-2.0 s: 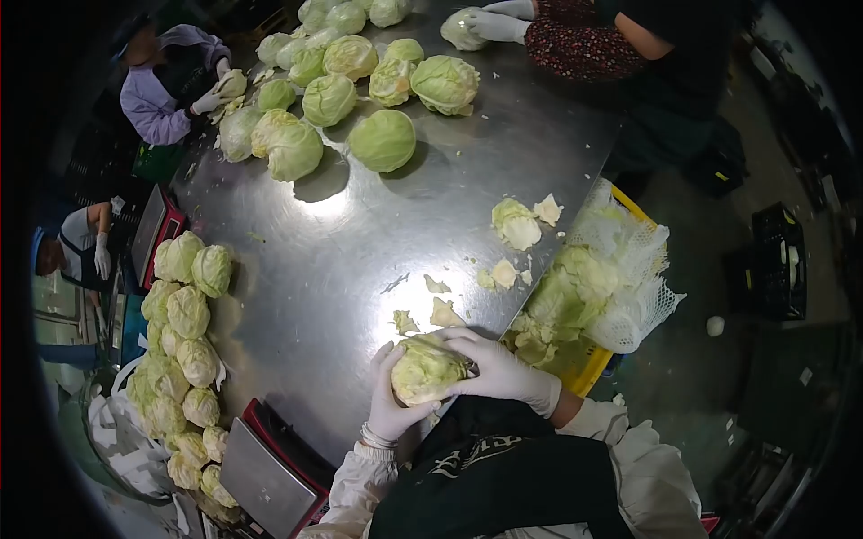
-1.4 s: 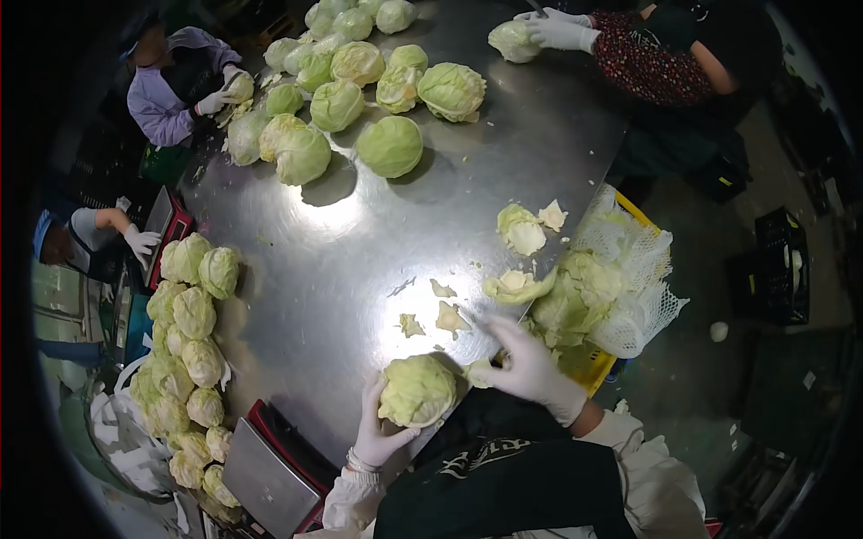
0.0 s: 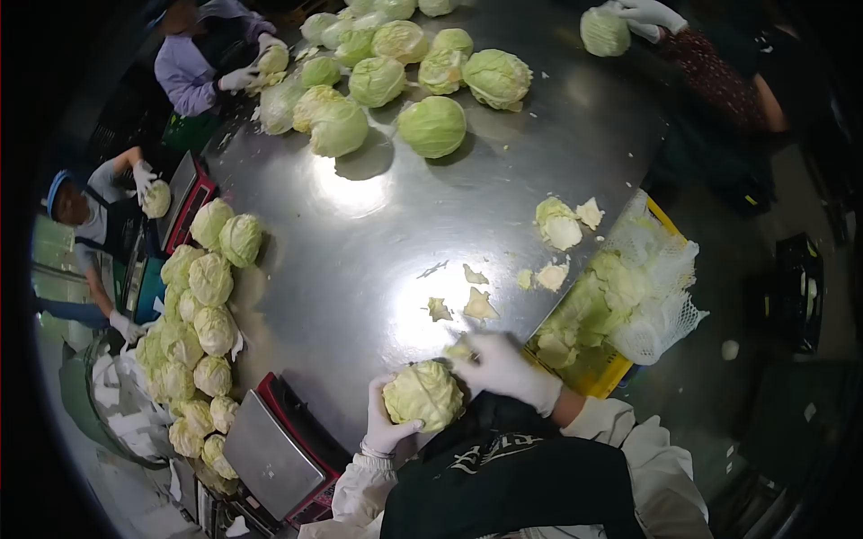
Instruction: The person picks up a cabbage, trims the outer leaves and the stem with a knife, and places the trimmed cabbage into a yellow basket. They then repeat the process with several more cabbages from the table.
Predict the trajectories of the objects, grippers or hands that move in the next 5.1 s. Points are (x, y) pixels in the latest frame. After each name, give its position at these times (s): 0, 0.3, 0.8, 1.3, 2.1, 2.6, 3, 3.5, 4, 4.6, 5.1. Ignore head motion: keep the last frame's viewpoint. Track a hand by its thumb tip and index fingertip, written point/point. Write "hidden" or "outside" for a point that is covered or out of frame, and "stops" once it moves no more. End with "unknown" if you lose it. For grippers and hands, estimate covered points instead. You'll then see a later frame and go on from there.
pale green cabbage: (423, 396) (401, 422) (334, 439) (165, 415) (154, 411) (154, 411) hidden hidden hidden hidden hidden
round green cabbage: (433, 127) (433, 127) (433, 127) (433, 127) (433, 127) (433, 127) (429, 126) (479, 310) (486, 335) (490, 330) (482, 337)
knife with wooden handle: hidden (457, 314) (432, 317) (409, 351) (421, 360) (551, 305) (617, 350) (544, 324) (521, 340) (519, 330) (534, 326)
left hand: (426, 424)/(397, 377) (375, 433)/(391, 383) (294, 436)/(322, 401) (157, 425)/(159, 412) (160, 401)/(163, 398) (313, 210)/(288, 180) (435, 99)/(419, 103) (499, 346)/(466, 256) (514, 367)/(471, 298) (516, 360)/(472, 294) (514, 369)/(463, 306)
right hand: (462, 356)/(464, 345) (463, 357)/(463, 317) (422, 347)/(428, 351) (407, 389)/(409, 381) (436, 408)/(428, 394) (536, 331)/(540, 313) (610, 354)/(611, 344) (553, 352)/(554, 328) (541, 377)/(548, 371) (534, 364)/(544, 360) (539, 334)/(530, 331)

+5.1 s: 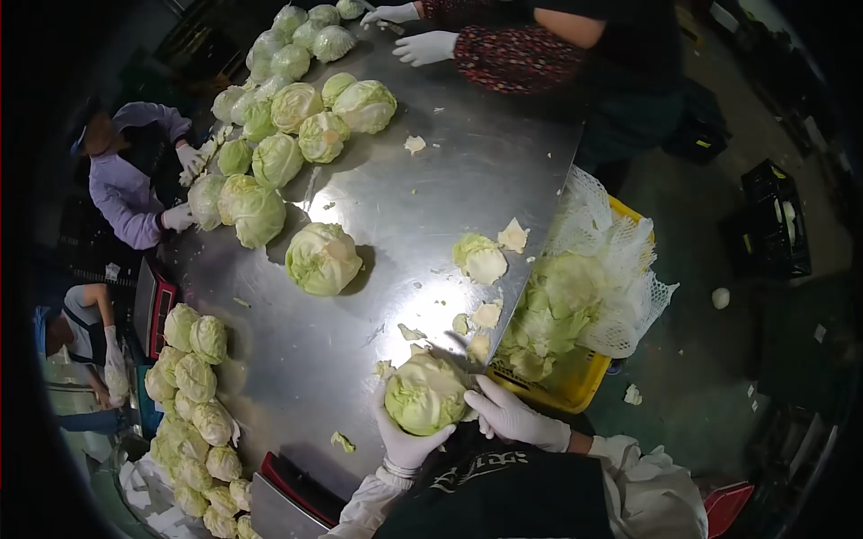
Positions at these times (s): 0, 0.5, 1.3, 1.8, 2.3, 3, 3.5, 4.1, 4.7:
round green cabbage: (426, 395) (451, 393) (467, 414) (448, 403) (431, 398) (446, 404) (435, 416) (457, 399) (467, 392)
knife with wooden handle: (468, 379) (461, 393) (473, 379) (481, 370) (510, 375) (487, 367) (469, 381) (471, 397) (472, 386)
left hand: (455, 426)/(393, 378) (465, 412)/(419, 373) (441, 431)/(440, 389) (454, 425)/(413, 390) (403, 421)/(417, 380) (435, 433)/(411, 371) (442, 436)/(397, 390) (480, 438)/(428, 382) (493, 421)/(438, 377)
right hand: (471, 389)/(469, 382) (482, 412)/(480, 367) (537, 333)/(539, 318) (477, 416)/(492, 380) (498, 416)/(514, 367) (476, 407)/(474, 387) (480, 415)/(479, 394) (493, 419)/(489, 379) (500, 403)/(500, 368)

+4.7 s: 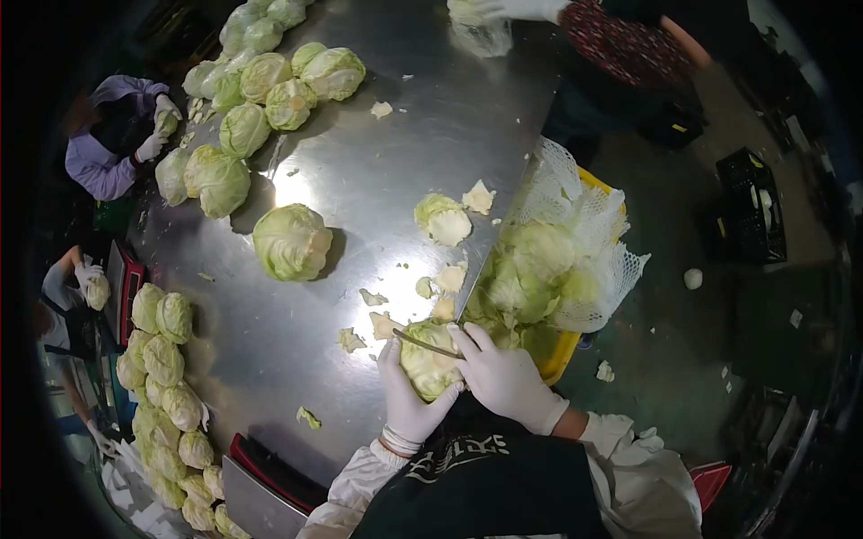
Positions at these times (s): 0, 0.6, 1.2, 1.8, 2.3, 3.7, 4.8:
round green cabbage: (431, 357) (448, 383) (418, 382) (402, 384) (351, 390) (361, 413) (173, 510)
knife with wooden handle: (434, 348) (484, 294) (430, 333) (452, 335) hidden (475, 293) (379, 339)
left hand: (459, 387)/(399, 340) (457, 416)/(418, 369) (443, 416)/(381, 379) (419, 424)/(362, 370) (359, 409)/(319, 372) (410, 421)/(400, 385) (174, 525)/(174, 507)
right hand: (465, 366)/(464, 327) (501, 311)/(495, 294) (445, 384)/(459, 328) (454, 367)/(456, 360) (483, 326)/(493, 292) (469, 340)/(468, 308) (383, 367)/(387, 355)

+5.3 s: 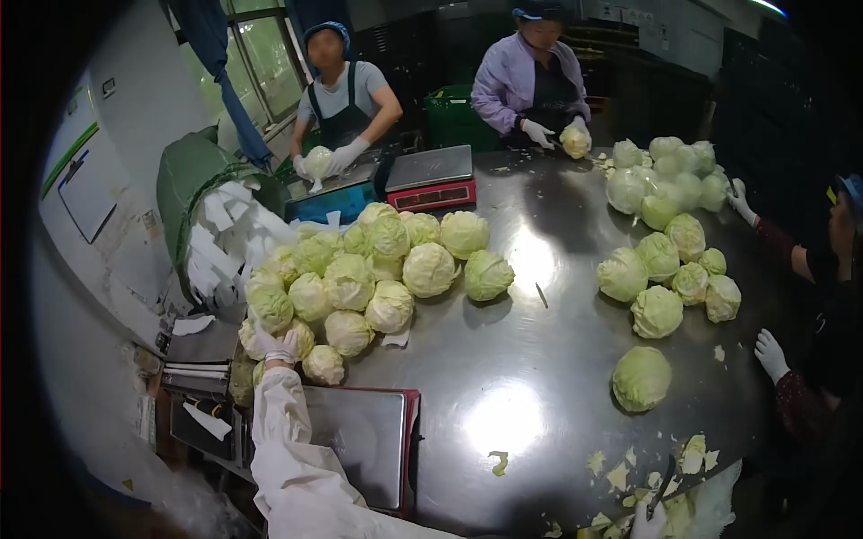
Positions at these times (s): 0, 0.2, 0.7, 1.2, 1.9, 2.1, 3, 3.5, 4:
large leafy green cabbage: (641, 379) (641, 379) (641, 379) (629, 456) (626, 502) (626, 507) (640, 500) (643, 502) (620, 520)
knife with wooden handle: (662, 485) (683, 492) outside (668, 519) (650, 523) (654, 501) (669, 513) (689, 491) (704, 474)
left hand: (256, 316)/(268, 323) (257, 306)/(265, 311) (627, 408)/(669, 353) (646, 490)/(667, 430) (634, 536)/(665, 481) (633, 537)/(668, 485) (652, 532)/(664, 480) (656, 537)/(663, 486) outside/(657, 509)
right hand: (648, 500)/(647, 497) (665, 509)/(664, 505) outside/(682, 532) (656, 538)/(669, 526) outside (640, 531)/(646, 530) (666, 535)/(686, 511) (682, 518)/(699, 500) (701, 494)/(703, 486)

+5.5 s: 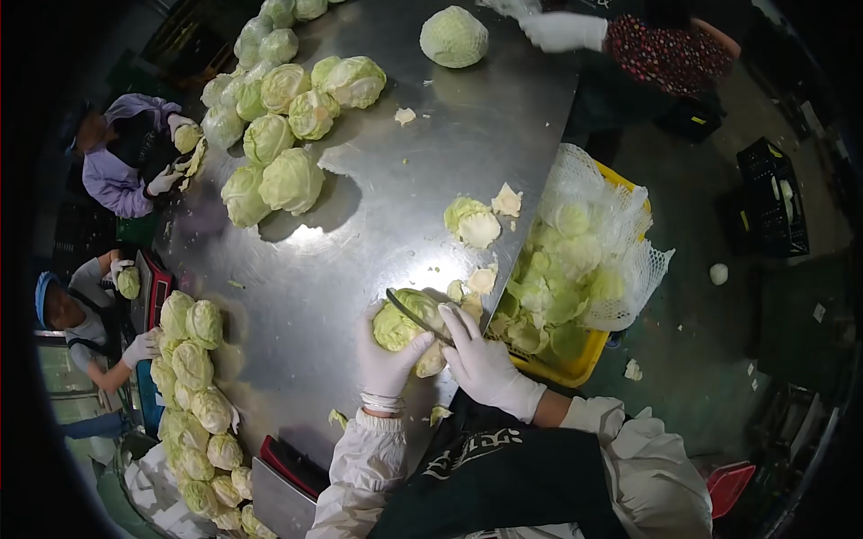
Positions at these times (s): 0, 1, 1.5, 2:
large leafy green cabbage: (410, 327) (400, 355) (424, 354) (460, 344)
knife with wooden handle: (423, 322) (508, 244) (494, 288) (476, 344)
left hand: (431, 336)/(390, 304) (351, 355)/(379, 326) (407, 371)/(391, 353) (484, 359)/(432, 323)
right hand: (447, 353)/(453, 302) (527, 273)/(520, 263) (470, 368)/(464, 333) (500, 378)/(504, 331)

